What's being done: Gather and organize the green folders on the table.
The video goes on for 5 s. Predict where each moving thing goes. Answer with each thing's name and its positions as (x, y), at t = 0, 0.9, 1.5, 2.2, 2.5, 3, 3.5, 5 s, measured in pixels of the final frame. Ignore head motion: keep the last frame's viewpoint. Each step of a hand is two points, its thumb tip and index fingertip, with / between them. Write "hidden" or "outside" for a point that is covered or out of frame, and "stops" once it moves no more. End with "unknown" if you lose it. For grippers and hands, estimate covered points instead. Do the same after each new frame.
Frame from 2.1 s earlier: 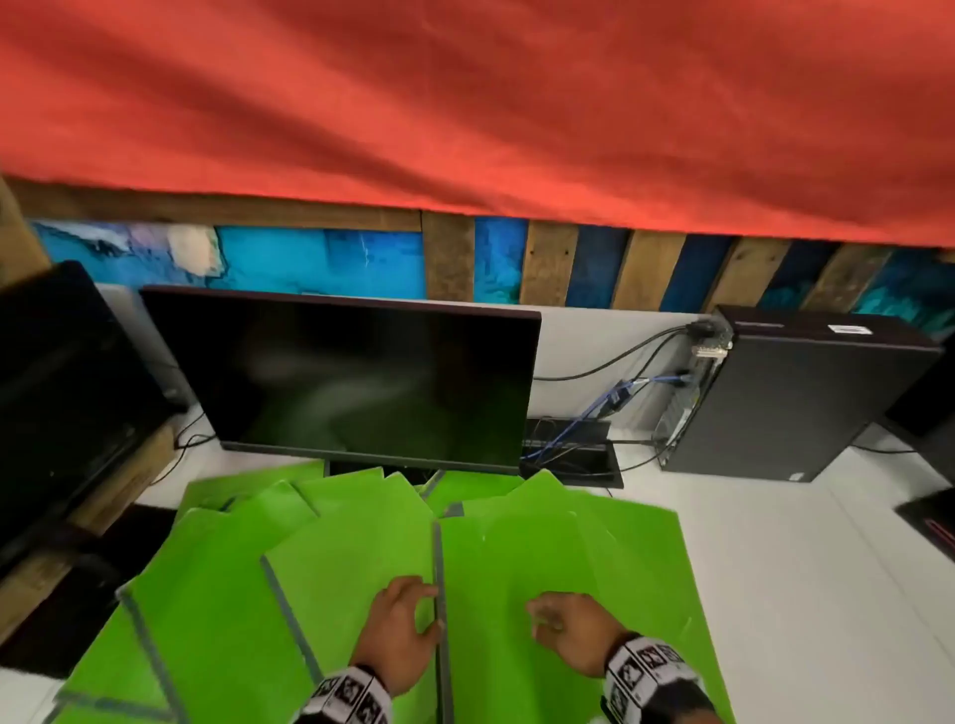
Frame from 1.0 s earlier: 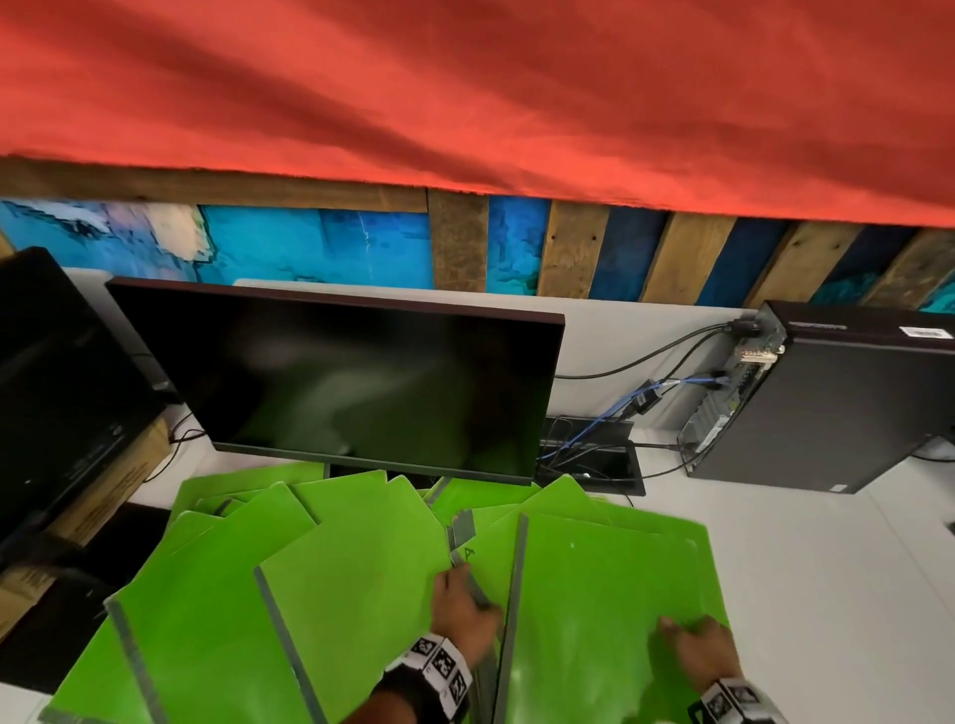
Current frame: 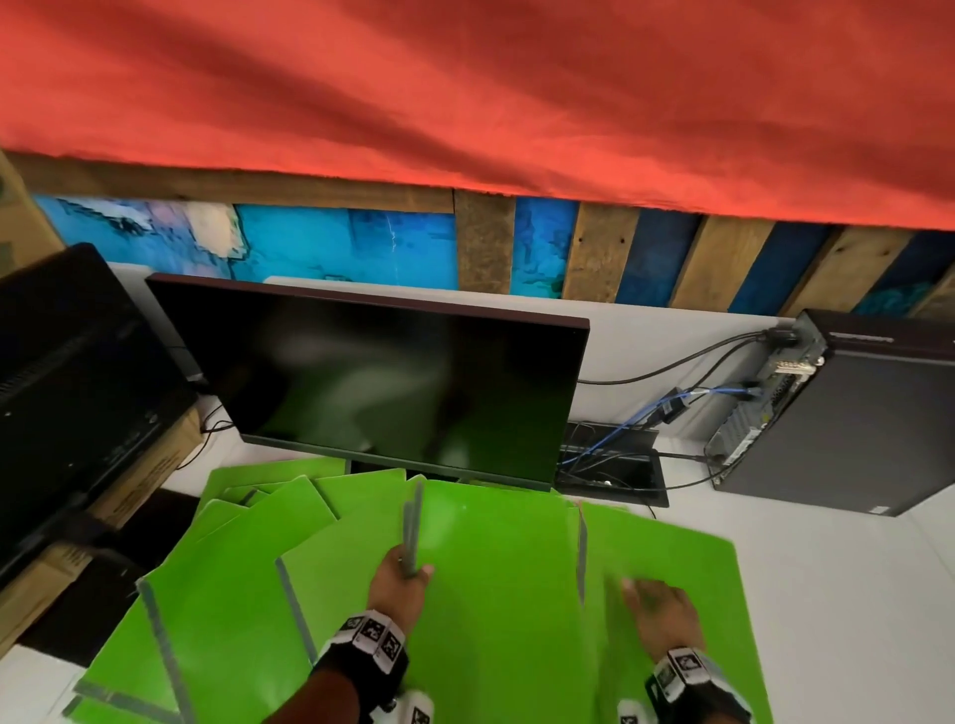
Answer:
plain green folder with grey spine: (492, 605) (375, 608) (372, 608) (373, 602) (392, 598) (370, 592) (475, 585) (437, 616)
bunch of plain green folders: (668, 615) (626, 643) (601, 614) (585, 603) (592, 604) (613, 620) (591, 596) hidden
left hand: (428, 571)/(413, 560) (298, 577)/(280, 556) (293, 607)/(270, 595) (289, 598)/(272, 578) (316, 584)/(310, 567) (279, 595)/(277, 574) (391, 569)/(393, 551) (379, 602)/(359, 604)
right hand: (622, 568)/(634, 590) (646, 677)/(719, 663) (655, 668)/(694, 640) (670, 609)/(663, 593) (679, 628)/(670, 597) (696, 649)/(683, 621) (569, 607)/(578, 562) (641, 681)/(698, 650)

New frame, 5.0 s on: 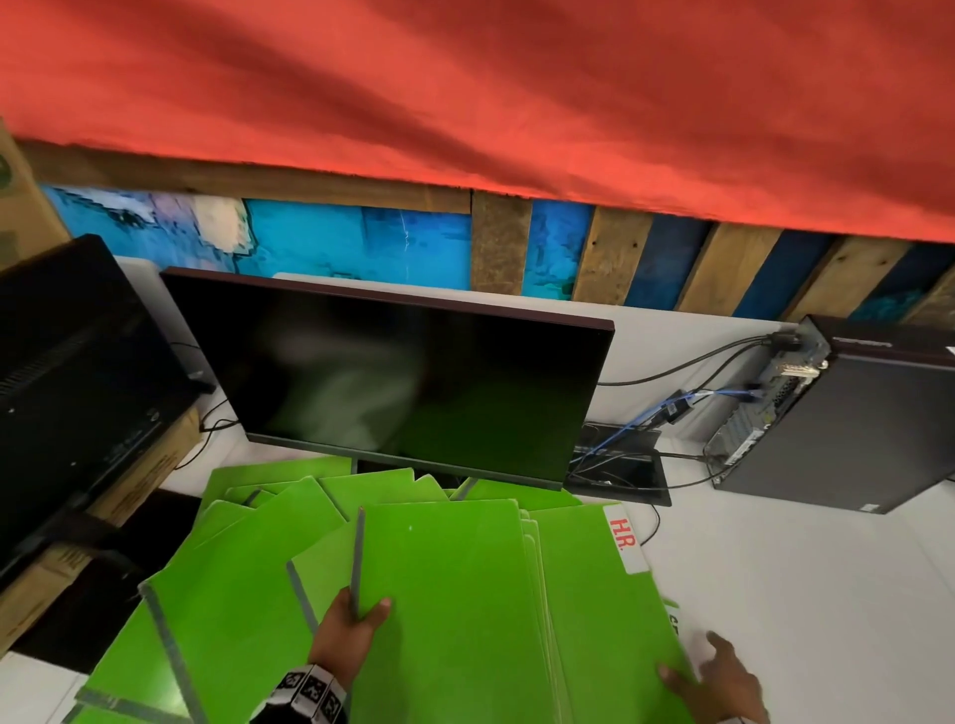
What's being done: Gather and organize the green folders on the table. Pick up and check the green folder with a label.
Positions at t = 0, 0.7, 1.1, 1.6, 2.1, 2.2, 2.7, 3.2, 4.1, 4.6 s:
plain green folder with grey spine: (451, 615) (448, 613) (424, 607) (430, 606) (427, 608) (434, 608) (463, 612) (441, 610) hidden hidden
green folder labelled H.R.: (609, 620) (617, 637) (672, 617) (739, 611) (703, 608) (698, 599) (773, 574) (700, 614) (384, 648) (353, 655)
left hand: (393, 601)/(371, 604) (384, 604)/(370, 602) (355, 597)/(329, 583) (357, 586)/(353, 590) (353, 589)/(348, 600) (358, 589)/(354, 602) (392, 584)/(386, 589) (392, 586)/(379, 560) (322, 652)/(309, 624) (296, 654)/(268, 669)
right hand: (651, 675)/(704, 644) (668, 635)/(676, 613) (744, 580)/(742, 552) (778, 558)/(782, 535) (752, 566)/(753, 554) (759, 561)/(761, 548) (817, 602)/(815, 577) (708, 629)/(701, 587) (516, 660)/(510, 605) (616, 687)/(664, 662)

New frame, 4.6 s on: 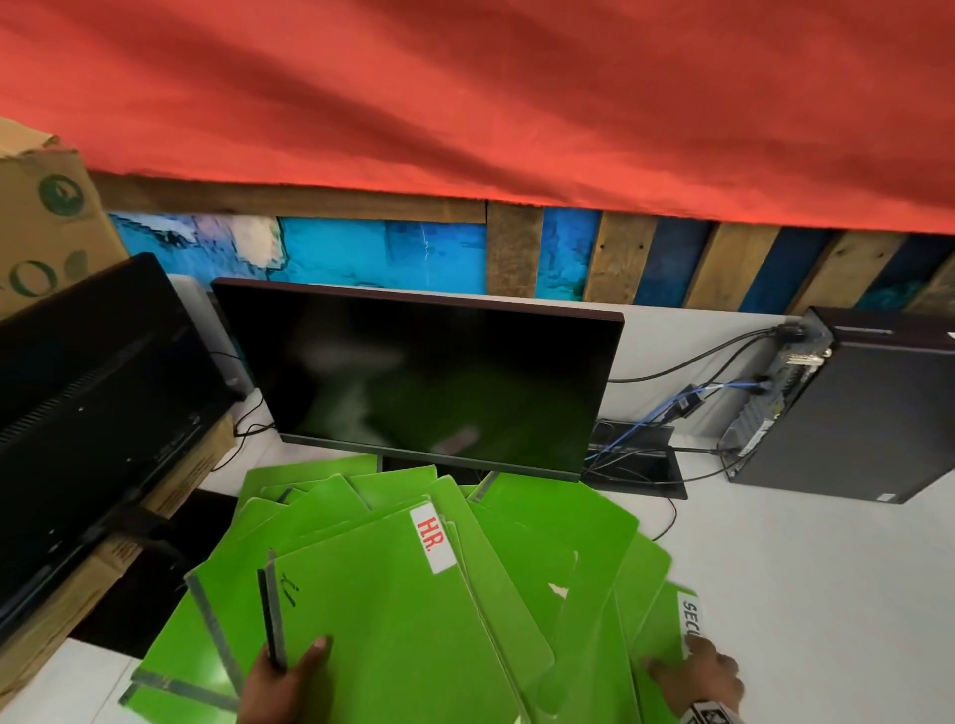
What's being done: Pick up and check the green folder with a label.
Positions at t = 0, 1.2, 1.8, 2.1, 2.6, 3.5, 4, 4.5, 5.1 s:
green folder labelled H.R.: (391, 627) (438, 620) (437, 615) (435, 607) (463, 603) hidden hidden (407, 519) (413, 547)
green folder with black SECURITY label: (664, 649) (685, 671) (690, 648) (739, 612) (649, 514) (494, 589) (482, 573) (508, 575) (573, 577)
green folder with red SECURITY label: (639, 582) (639, 582) (649, 566) (665, 497) (641, 480) (368, 586) (396, 684) (429, 678) (443, 618)
left hand: (332, 638)/(306, 654) (381, 627)/(351, 610) (386, 626)/(351, 608) (387, 623)/(349, 606) (404, 577)/(389, 575) unknown
right hand: (639, 670)/(686, 647) (648, 673)/(663, 646) (689, 661)/(704, 624) (770, 609)/(779, 560) (683, 610)/(631, 546) (554, 521)/(542, 498) (546, 509)/(541, 485) (573, 514)/(573, 486) (643, 534)/(643, 517)

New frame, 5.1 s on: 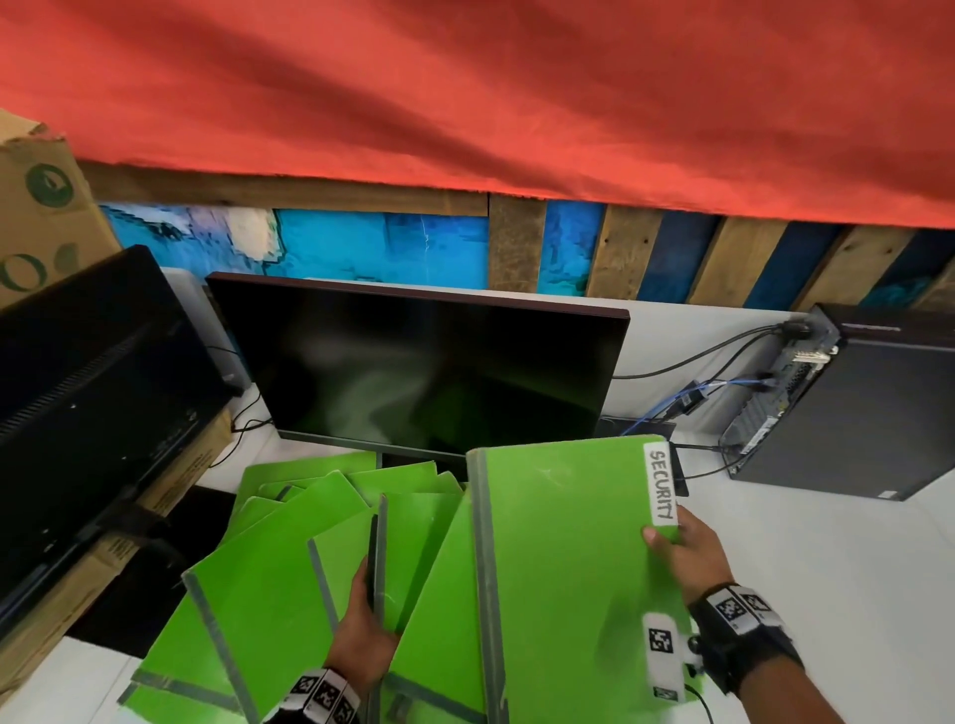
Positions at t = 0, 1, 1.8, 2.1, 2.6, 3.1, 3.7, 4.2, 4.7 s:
green folder labelled H.R.: (413, 545) (413, 573) (415, 580) (418, 564) (425, 569) (418, 561) (435, 545) (451, 536) hidden
green folder with black SECURITY label: (579, 582) (615, 622) (602, 644) (567, 602) (597, 598) (541, 615) (519, 637) (556, 645) (588, 632)
green folder with red SECURITY label: (445, 620) (490, 580) (508, 500) (508, 500) (508, 500) (530, 509) (554, 520) (575, 498) (628, 513)
left hand: (407, 636)/(375, 551) (427, 672)/(363, 565) (421, 609)/(374, 569) (441, 653)/(378, 567) (434, 669)/(373, 562) (431, 597)/(388, 566) (488, 627)/(443, 574) (497, 583)/(476, 570) (525, 542)/(517, 560)
right hand: (645, 532)/(646, 515) (688, 627)/(698, 629) (687, 602)/(686, 577) (624, 524)/(614, 500) (667, 588)/(685, 600) (624, 612)/(629, 607) (562, 621)/(582, 617) (624, 632)/(645, 569) (644, 608)/(650, 603)

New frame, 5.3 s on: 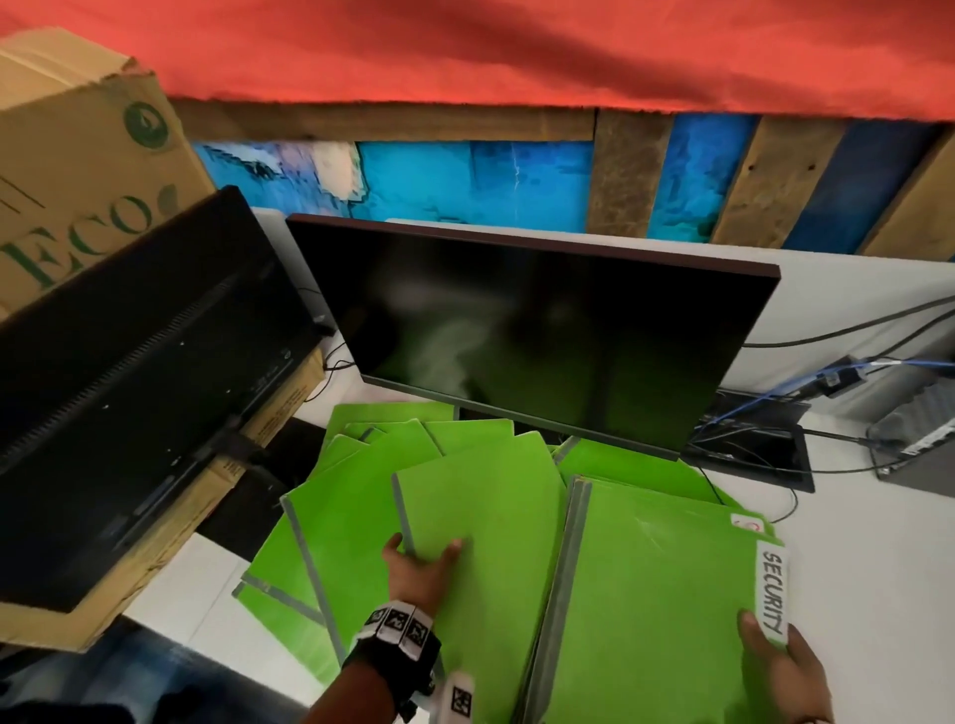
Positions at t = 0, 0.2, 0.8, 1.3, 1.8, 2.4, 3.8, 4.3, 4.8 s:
green folder with black SECURITY label: (664, 615) (639, 589) (644, 608) (678, 622) (753, 590) hidden hidden hidden hidden
plain light green folder: (480, 552) (428, 550) (407, 559) (519, 575) (653, 652) (649, 658) stops
plain bright green folder: (348, 530) (348, 530) (283, 516) hidden hidden hidden hidden hidden hidden
green folder with small black scribble: (281, 564) (281, 564) (281, 564) (281, 564) (281, 564) (381, 532) (437, 521) (434, 500) (376, 533)
left hand: (461, 547)/(412, 544) (395, 534)/(368, 548) (349, 557)/(330, 544) (437, 524)/(436, 492) (572, 592)/(545, 552) (383, 560)/(325, 584) (419, 551)/(366, 583) (400, 514)/(360, 520) (332, 533)/(301, 510)
right hand: (739, 617)/(743, 627) (717, 580)/(721, 588) (727, 623)/(734, 624) (731, 611)/(739, 600) (739, 625)/(739, 602) (728, 602)/(740, 631) (728, 605)/(747, 634) stops

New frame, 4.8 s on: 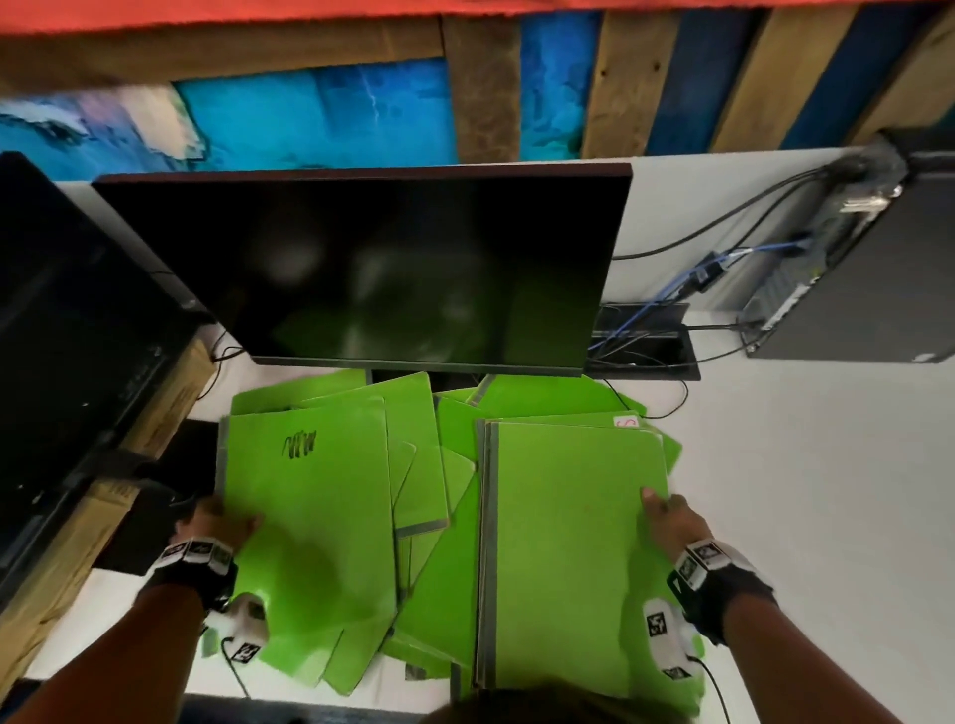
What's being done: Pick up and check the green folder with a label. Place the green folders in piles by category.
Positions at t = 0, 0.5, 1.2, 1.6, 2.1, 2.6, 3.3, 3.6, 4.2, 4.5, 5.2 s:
green folder with small black scribble: (310, 515) (368, 560) (367, 485) (567, 546) (580, 554) stops
green folder with blacked-out words: (415, 425) (415, 425) (415, 425) (415, 425) (415, 425) (366, 477) (330, 542) (332, 550) (326, 521) (316, 521) (231, 462)
left hand: (259, 527)/(219, 513) (326, 542)/(288, 505) (289, 466)/(299, 438) (504, 491)/(479, 483) (500, 485)/(484, 475) (376, 500)/(382, 423) (300, 540)/(244, 584) (294, 576)/(261, 540) (272, 532)/(249, 523) (254, 520)/(226, 538) (132, 436)/(84, 423)
right hand: (646, 489)/(667, 512) (646, 489)/(666, 511) (648, 488)/(666, 508) (670, 481)/(657, 504) (649, 499)/(662, 518) stops

